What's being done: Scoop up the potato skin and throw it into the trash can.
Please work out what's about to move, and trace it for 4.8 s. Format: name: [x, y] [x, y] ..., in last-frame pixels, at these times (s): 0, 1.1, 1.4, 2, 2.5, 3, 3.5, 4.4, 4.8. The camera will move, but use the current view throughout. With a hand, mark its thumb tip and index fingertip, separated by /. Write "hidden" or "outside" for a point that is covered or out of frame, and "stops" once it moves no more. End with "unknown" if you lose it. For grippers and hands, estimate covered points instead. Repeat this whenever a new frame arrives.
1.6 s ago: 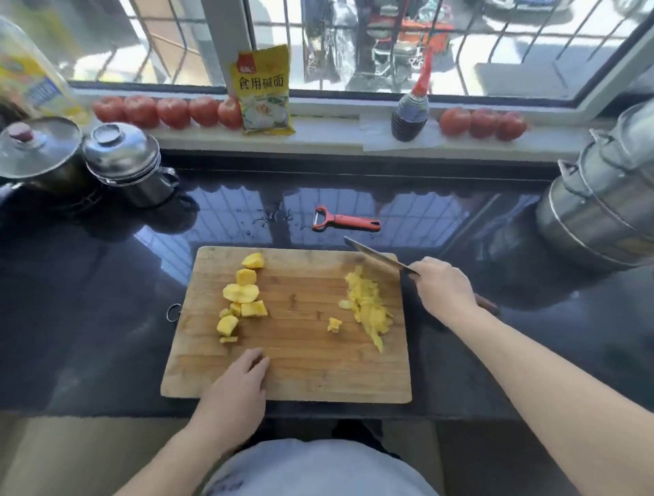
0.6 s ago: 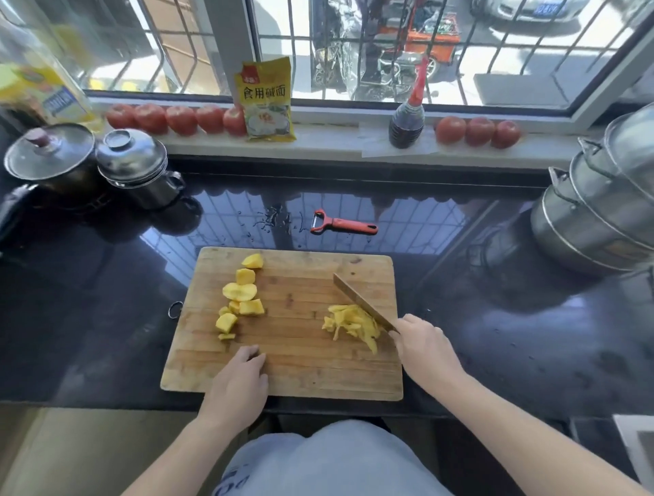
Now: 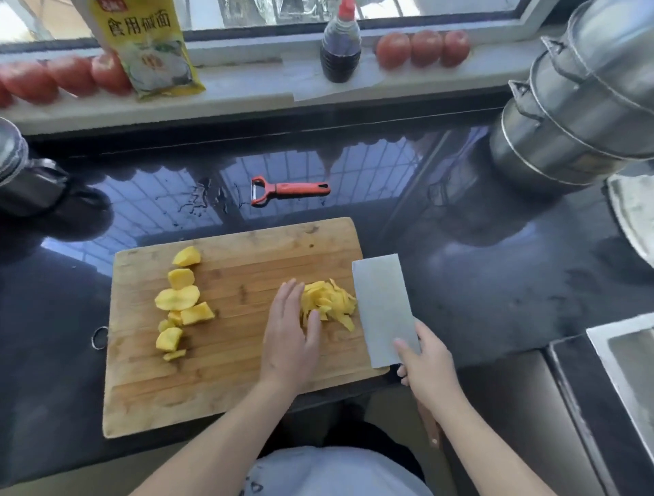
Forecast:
cleaver with wooden handle: [386, 312] [343, 328] [340, 327] [356, 327] [388, 320] [390, 322] [378, 324] [310, 347] outside
pile of potato peels: [328, 303] [341, 302] [335, 304] [351, 302] [384, 298] [386, 298] [371, 300] [288, 329] outside
left hand: [311, 309]/[301, 283] [328, 298]/[330, 270] [291, 294]/[292, 266] [288, 303]/[295, 289] [307, 289]/[304, 278] [297, 288]/[306, 290] [348, 264]/[357, 264] [206, 317]/[219, 299] outside
right hand: [403, 340]/[398, 316] [352, 348]/[349, 314] [358, 348]/[352, 320] [368, 347]/[361, 323] [401, 341]/[393, 318] [404, 341]/[395, 319] [396, 344]/[387, 318] [344, 354]/[319, 333] outside

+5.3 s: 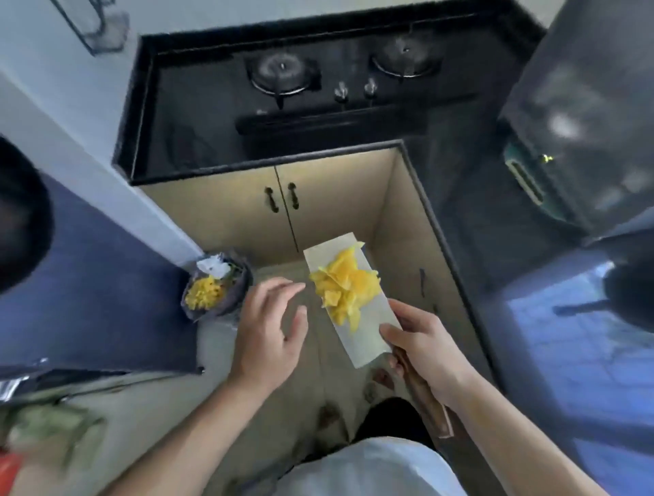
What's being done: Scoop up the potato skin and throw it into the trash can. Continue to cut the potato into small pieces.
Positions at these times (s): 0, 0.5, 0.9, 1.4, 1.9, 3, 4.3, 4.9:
cleaver with wooden handle: [354, 307] [235, 267] [219, 288] [220, 281] [228, 272] [229, 277] outside outside
pile of potato peels: [345, 284] [217, 242] [206, 267] [212, 268] [200, 276] [200, 276] hidden hidden
left hand: [298, 303]/[297, 285] [232, 254]/[223, 231] [215, 268]/[210, 255] [219, 268]/[218, 269] [202, 274]/[204, 272] [206, 287]/[198, 297] outside outside
right hand: [384, 327]/[366, 307] [250, 267]/[234, 263] [227, 287]/[215, 283] [231, 281]/[220, 278] [244, 277]/[232, 273] [244, 282]/[238, 275] outside outside

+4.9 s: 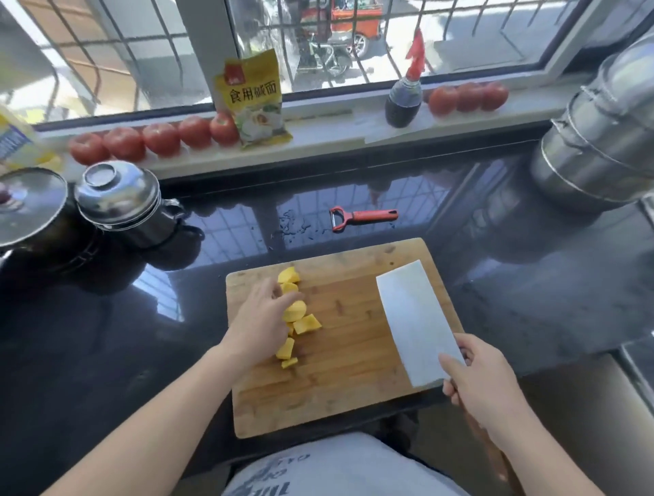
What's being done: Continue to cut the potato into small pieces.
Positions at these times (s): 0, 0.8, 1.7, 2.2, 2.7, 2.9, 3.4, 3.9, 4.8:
cleaver with wooden handle: [419, 324] [446, 330] [431, 310] [429, 311] [433, 337] [439, 327] [462, 322] [395, 330] [364, 344]
peeled potato chunk: [288, 275] [365, 343] [358, 343] [350, 362] [350, 362] [350, 362] [350, 362] [356, 355] [358, 354]
small thin scrap of potato peel: hidden hidden hidden hidden [318, 356] [356, 319] [399, 301] stops
left hand: [277, 320]/[299, 295] [373, 348]/[367, 325] [371, 335]/[361, 331] [320, 360]/[320, 355] [319, 365]/[321, 358] [356, 320]/[356, 323] [334, 331]/[331, 316] [356, 362]/[353, 347] [355, 360]/[357, 355]
right hand: [445, 352]/[440, 339] [474, 359]/[464, 347] [461, 333]/[451, 320] [458, 331]/[451, 319] [457, 359]/[454, 345] [464, 350]/[460, 336] [489, 350]/[482, 336] [420, 361]/[423, 362] [412, 413]/[406, 403]

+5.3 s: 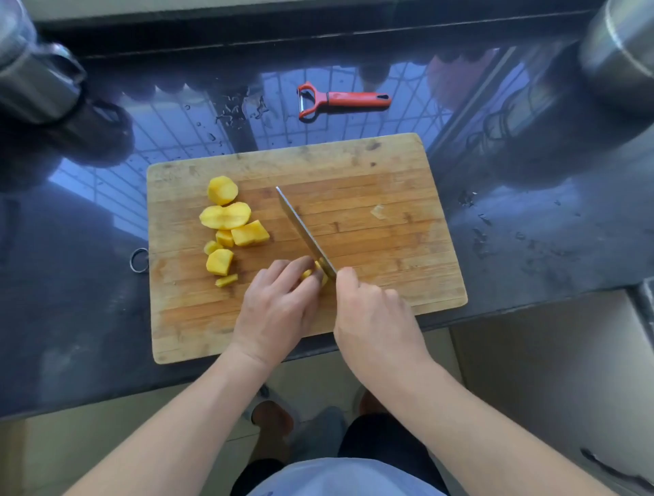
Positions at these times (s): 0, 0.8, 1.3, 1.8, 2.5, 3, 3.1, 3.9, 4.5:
cleaver with wooden handle: [308, 235] [320, 259] [310, 244] [316, 257] [310, 226] [323, 234] [329, 230] [327, 242] [320, 210]
peeled potato chunk: [316, 273] [317, 272] [315, 272] [315, 277] [316, 274] [323, 252] stops
left hand: [311, 279]/[311, 280] [314, 277]/[310, 280] [312, 278]/[310, 281] [307, 279]/[308, 281] [310, 276]/[307, 282] [319, 256]/[314, 267] stops
right hand: [351, 290]/[342, 290] [375, 337]/[367, 332] [351, 302]/[345, 304] [358, 319]/[354, 327] [350, 266]/[346, 273] [361, 284]/[359, 295] [370, 278]/[369, 290] [377, 297]/[373, 301] [352, 244]/[362, 258]

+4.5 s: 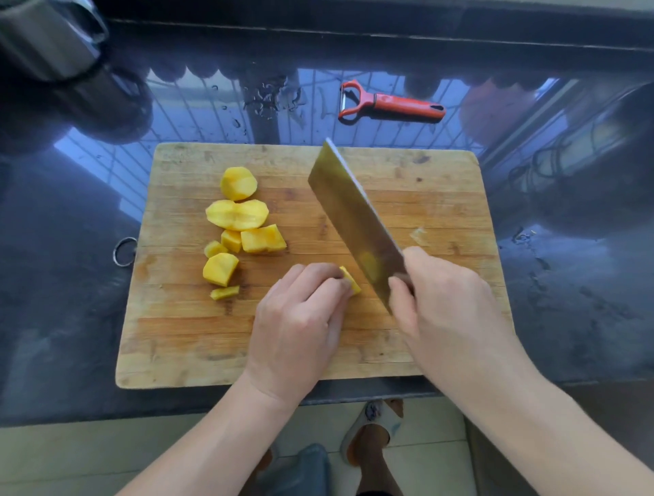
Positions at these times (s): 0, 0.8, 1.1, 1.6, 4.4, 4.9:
cleaver with wooden handle: [359, 223] [353, 256] [338, 233] [346, 247] hidden hidden
right hand: [393, 273]/[408, 294] [399, 326]/[406, 332] [375, 288]/[377, 301] [386, 303]/[399, 321] unknown

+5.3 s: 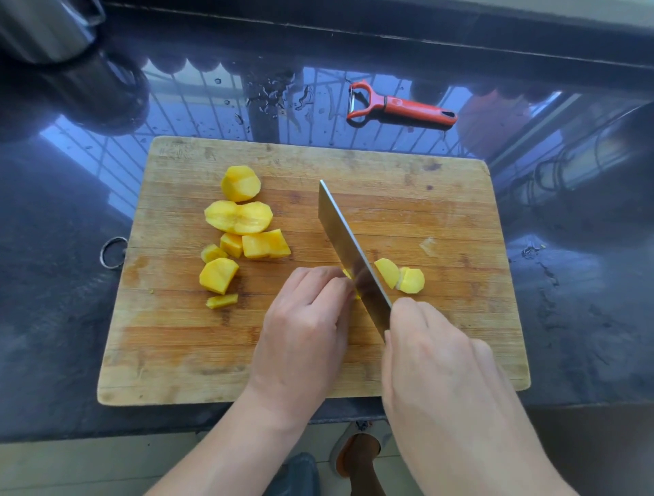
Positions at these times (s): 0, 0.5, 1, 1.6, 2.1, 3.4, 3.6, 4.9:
cleaver with wooden handle: hidden [397, 216] [395, 238] [351, 252] [358, 244] [355, 252] [349, 246] [416, 235]
peeled potato chunk: [351, 285] [352, 287] [354, 303] [348, 297] [348, 299] [347, 297] [345, 295] hidden

